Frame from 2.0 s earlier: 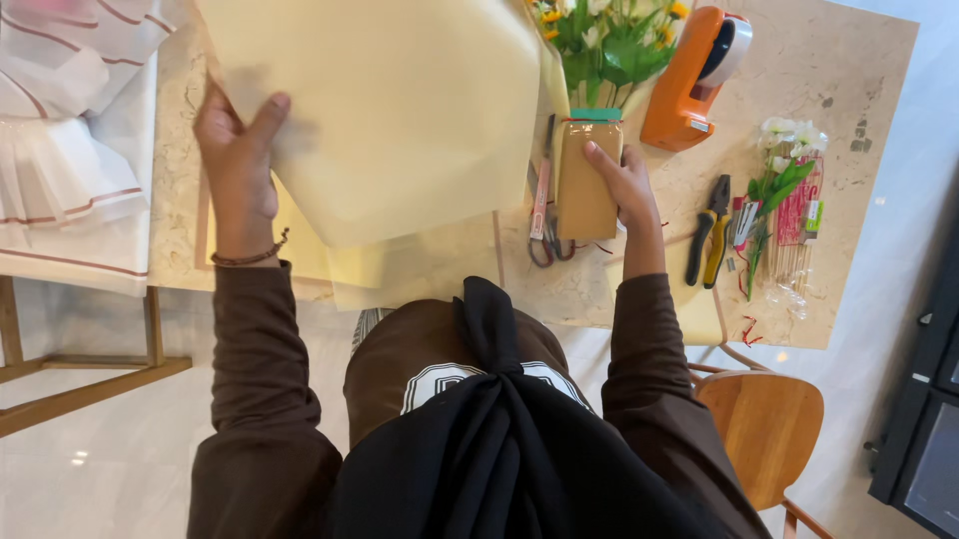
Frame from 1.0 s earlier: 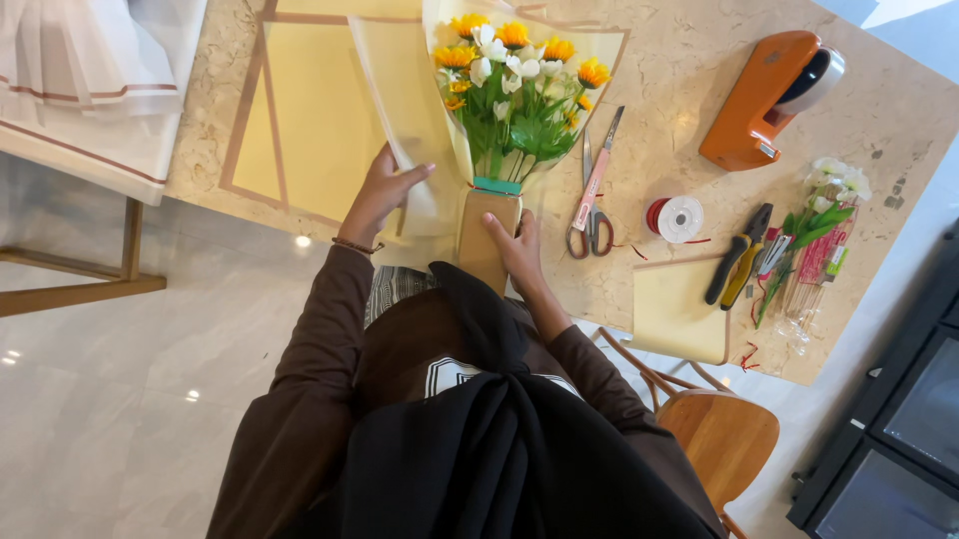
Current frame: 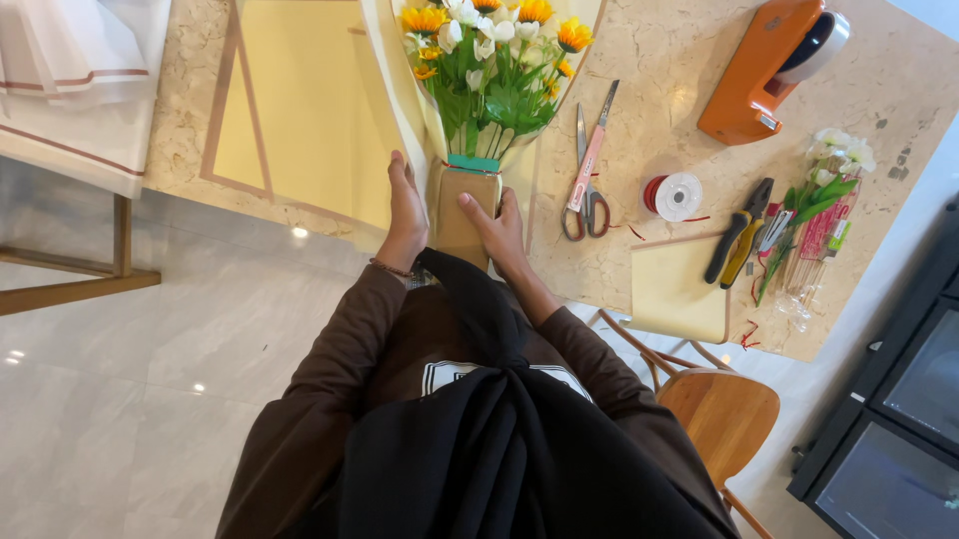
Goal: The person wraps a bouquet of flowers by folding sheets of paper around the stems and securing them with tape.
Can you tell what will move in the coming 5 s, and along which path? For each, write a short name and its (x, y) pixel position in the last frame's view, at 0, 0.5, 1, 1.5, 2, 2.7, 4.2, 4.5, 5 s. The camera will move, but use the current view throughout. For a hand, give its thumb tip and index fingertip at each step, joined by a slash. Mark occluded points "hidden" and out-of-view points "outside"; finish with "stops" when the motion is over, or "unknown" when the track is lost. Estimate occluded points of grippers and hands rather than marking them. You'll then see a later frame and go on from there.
bouquet of yellow and white flowers: (485, 102) (484, 106) (482, 106) (479, 111) (483, 109) (590, 79) (659, 68) stops
translucent cream wrapping sheet: (402, 90) (411, 97) (408, 100) (395, 100) (394, 98) (436, 104) (355, 98) (340, 94) (347, 96)
left hand: (395, 160)/(395, 154) (433, 163)/(425, 132) (448, 166)/(432, 144) (446, 170)/(441, 155) (453, 167)/(438, 150) (404, 157)/(390, 136) (363, 132)/(352, 112) (333, 125)/(328, 97) (361, 148)/(364, 113)
right hand: (465, 201)/(486, 205) (462, 206)/(486, 206) (466, 213)/(493, 203) (465, 218)/(495, 202) (468, 212)/(499, 199) (556, 165)/(572, 173) (369, 172)/(369, 133) (367, 176)/(362, 138) (362, 186)/(355, 144)

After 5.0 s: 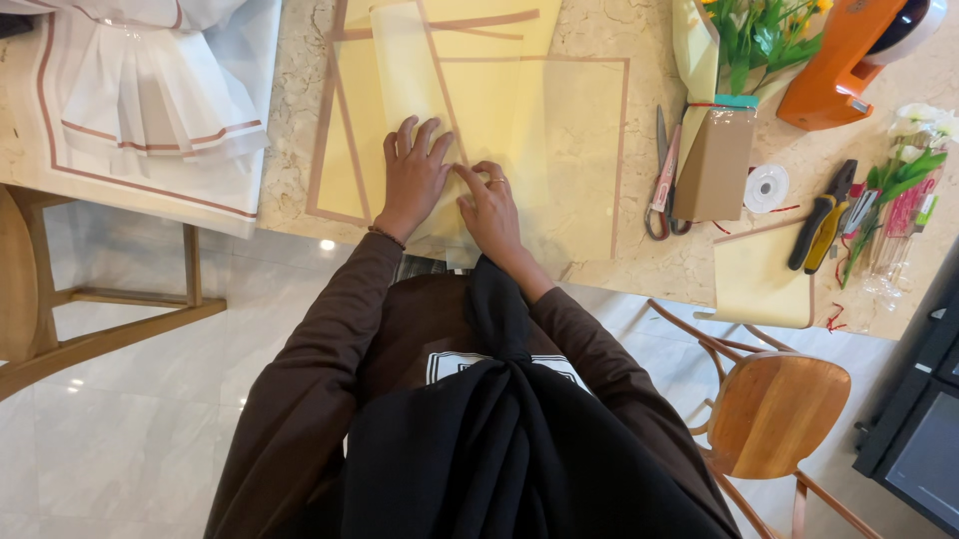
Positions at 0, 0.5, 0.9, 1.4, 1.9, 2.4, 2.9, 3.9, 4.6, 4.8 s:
translucent cream wrapping sheet: (441, 123) (446, 122) (443, 124) (443, 121) (539, 117) (588, 112) (565, 104) (415, 115) (485, 125) (482, 143)
left hand: (452, 170)/(457, 137) (448, 182)/(458, 148) (454, 159)/(447, 104) (448, 153)/(437, 95) (446, 161)/(442, 99) (440, 159)/(435, 88) (442, 162)/(444, 95) (430, 155)/(437, 97) (440, 161)/(436, 88) (433, 151)/(415, 62)
right hand: (457, 207)/(451, 168) (454, 206)/(459, 163) (459, 200)/(454, 163) (455, 197)/(449, 161) (455, 204)/(456, 158) (873, 105)/(863, 106) (859, 113)/(857, 128) (444, 125)/(471, 126) (565, 229)/(638, 216) (578, 226)/(591, 223)

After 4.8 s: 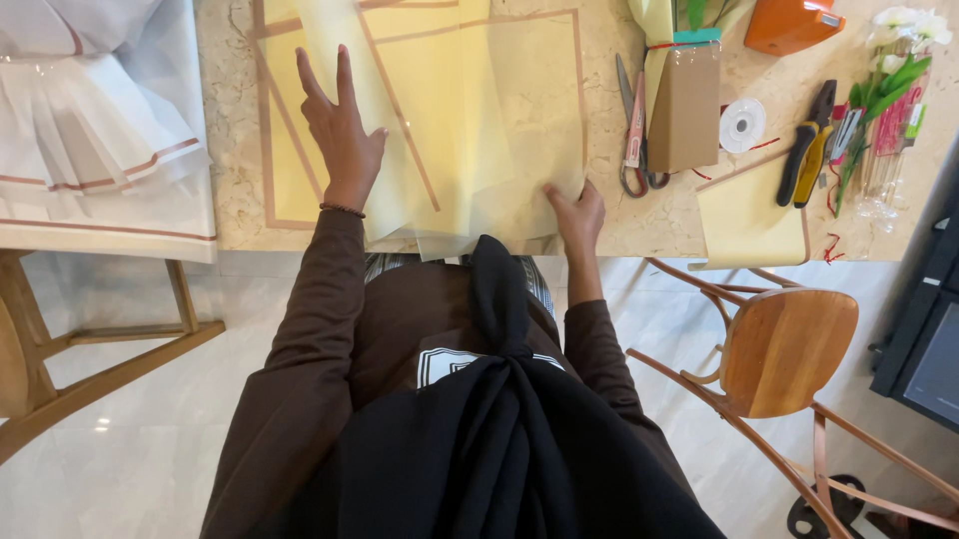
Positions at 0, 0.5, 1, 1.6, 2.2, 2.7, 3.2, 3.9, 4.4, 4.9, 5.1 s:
translucent cream wrapping sheet: (390, 117) (321, 78) stops
translucent cream wrapping sheet: (494, 132) (645, 106) (586, 121) (668, 166) (472, 93) (467, 95) (453, 95) (452, 106) (456, 107) (455, 101) (454, 98)
left hand: (385, 136)/(343, 42) (363, 135)/(334, 83) (487, 161)/(466, 144) (544, 139)/(535, 156) (384, 106)/(337, 67) (451, 152)/(432, 113) (433, 143)/(431, 99) (469, 117)/(452, 44) stops
right hand: (549, 191)/(563, 186) (702, 163)/(734, 137) (630, 190)/(651, 181) (691, 219)/(727, 204) (565, 149)/(587, 165) (558, 135)/(570, 130) (430, 166)/(448, 146) (458, 165)/(464, 124) (460, 123)/(469, 72) (457, 79)/(461, 24) (453, 126)/(466, 68)

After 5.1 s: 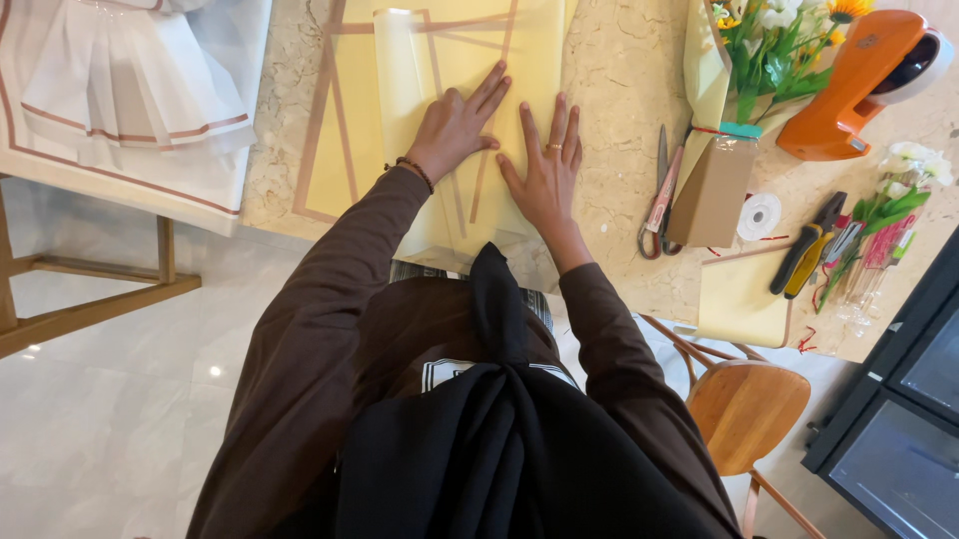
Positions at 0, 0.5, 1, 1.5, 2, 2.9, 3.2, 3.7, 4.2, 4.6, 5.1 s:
bouquet of yellow and white flowers: (755, 82) (755, 82) (755, 82) (755, 82) (755, 82) (755, 82) (755, 82) (755, 82) (755, 82) (762, 87) (814, 89)
translucent cream wrapping sheet: (409, 117) (409, 117) (409, 117) (409, 117) (409, 117) (409, 117) (409, 117) (409, 117) (481, 165) (630, 159) (634, 154)
translucent cream wrapping sheet: (502, 127) (508, 131) (512, 137) (509, 128) (514, 129) (502, 134) (499, 135) (502, 139) (628, 176) (658, 189) (658, 189)
left hand: (506, 152)/(521, 74) (505, 150)/(517, 72) (504, 151)/(515, 75) (494, 153)/(501, 84) (496, 156)/(498, 83) (502, 161)/(511, 78) (506, 160)/(514, 75) (489, 178)/(508, 76) (432, 169)/(386, 113) (496, 151)/(479, 94) (516, 138)/(495, 110)
right hand: (498, 156)/(524, 106) (500, 174)/(530, 124) (517, 173)/(544, 129) (885, 144)/(873, 140) (866, 157)/(855, 163) (495, 137)/(511, 133) (488, 124)/(513, 129) (513, 155)/(556, 117) (621, 198)/(659, 178) (733, 149)/(774, 141) (772, 159)/(788, 146)

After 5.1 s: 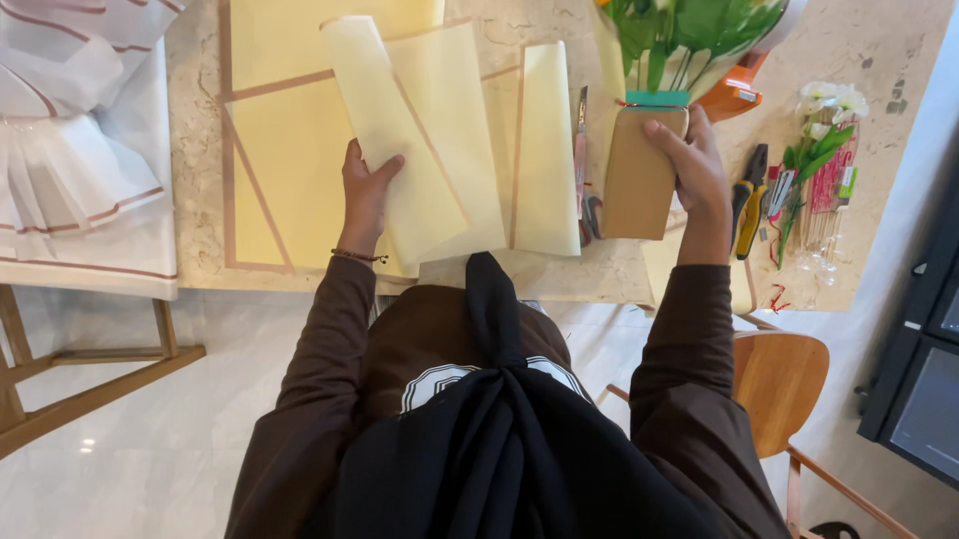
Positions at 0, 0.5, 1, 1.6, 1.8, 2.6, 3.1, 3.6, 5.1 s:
bouquet of yellow and white flowers: (668, 52) (471, 126) (463, 133) (451, 138) (450, 141) (449, 140) (440, 139) (444, 126) (460, 116)
translucent cream wrapping sheet: (423, 147) (369, 129) (372, 143) (375, 154) (371, 154) (372, 146) (362, 139) (359, 117) (355, 117)
left hand: (404, 157)/(380, 136) (382, 154)/(345, 139) (416, 198)/(407, 180) (423, 211)/(416, 196) (421, 213)/(413, 198) (422, 207)/(411, 189) (401, 197)/(393, 195) (408, 188)/(401, 177) (403, 191)/(397, 169)
right hand: (648, 126)/(666, 110) (460, 218)/(482, 190) (463, 221)/(482, 185) (469, 212)/(471, 197) (468, 212)/(475, 209) (452, 216)/(462, 206) (447, 216)/(469, 200) (444, 206)/(462, 193) (447, 216)/(485, 172)

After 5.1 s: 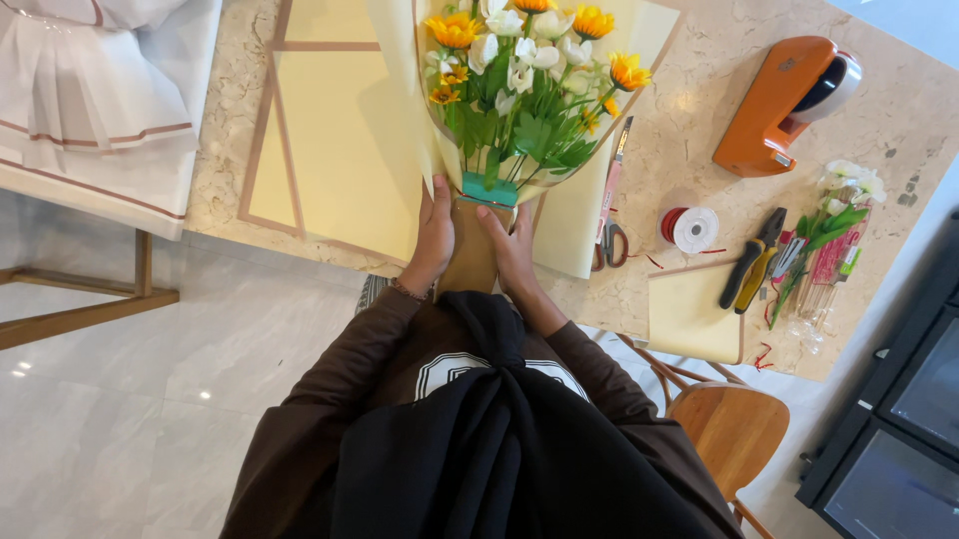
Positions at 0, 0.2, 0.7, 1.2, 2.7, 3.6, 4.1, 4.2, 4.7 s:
bouquet of yellow and white flowers: (509, 120) (494, 126) (488, 135) (491, 135) (570, 132) (583, 123) (591, 131) (591, 135) (585, 170)
translucent cream wrapping sheet: (408, 97) (403, 96) (397, 113) (405, 112) (380, 81) (383, 77) (376, 88) (377, 93) (403, 138)
left hand: (440, 181)/(435, 158) (429, 180)/(422, 167) (427, 186)/(417, 176) (427, 184)/(430, 184) (471, 231)/(453, 227) (476, 226)/(469, 227) (490, 261)/(472, 238) (487, 264)/(469, 244) (485, 295)/(469, 273)
right hand: (476, 216)/(521, 180) (465, 206)/(504, 194) (473, 209)/(493, 202) (469, 211)/(494, 207) (502, 260)/(563, 218) (506, 254)/(568, 213) (510, 263)/(565, 221) (509, 267)/(564, 225) (501, 296)/(553, 253)

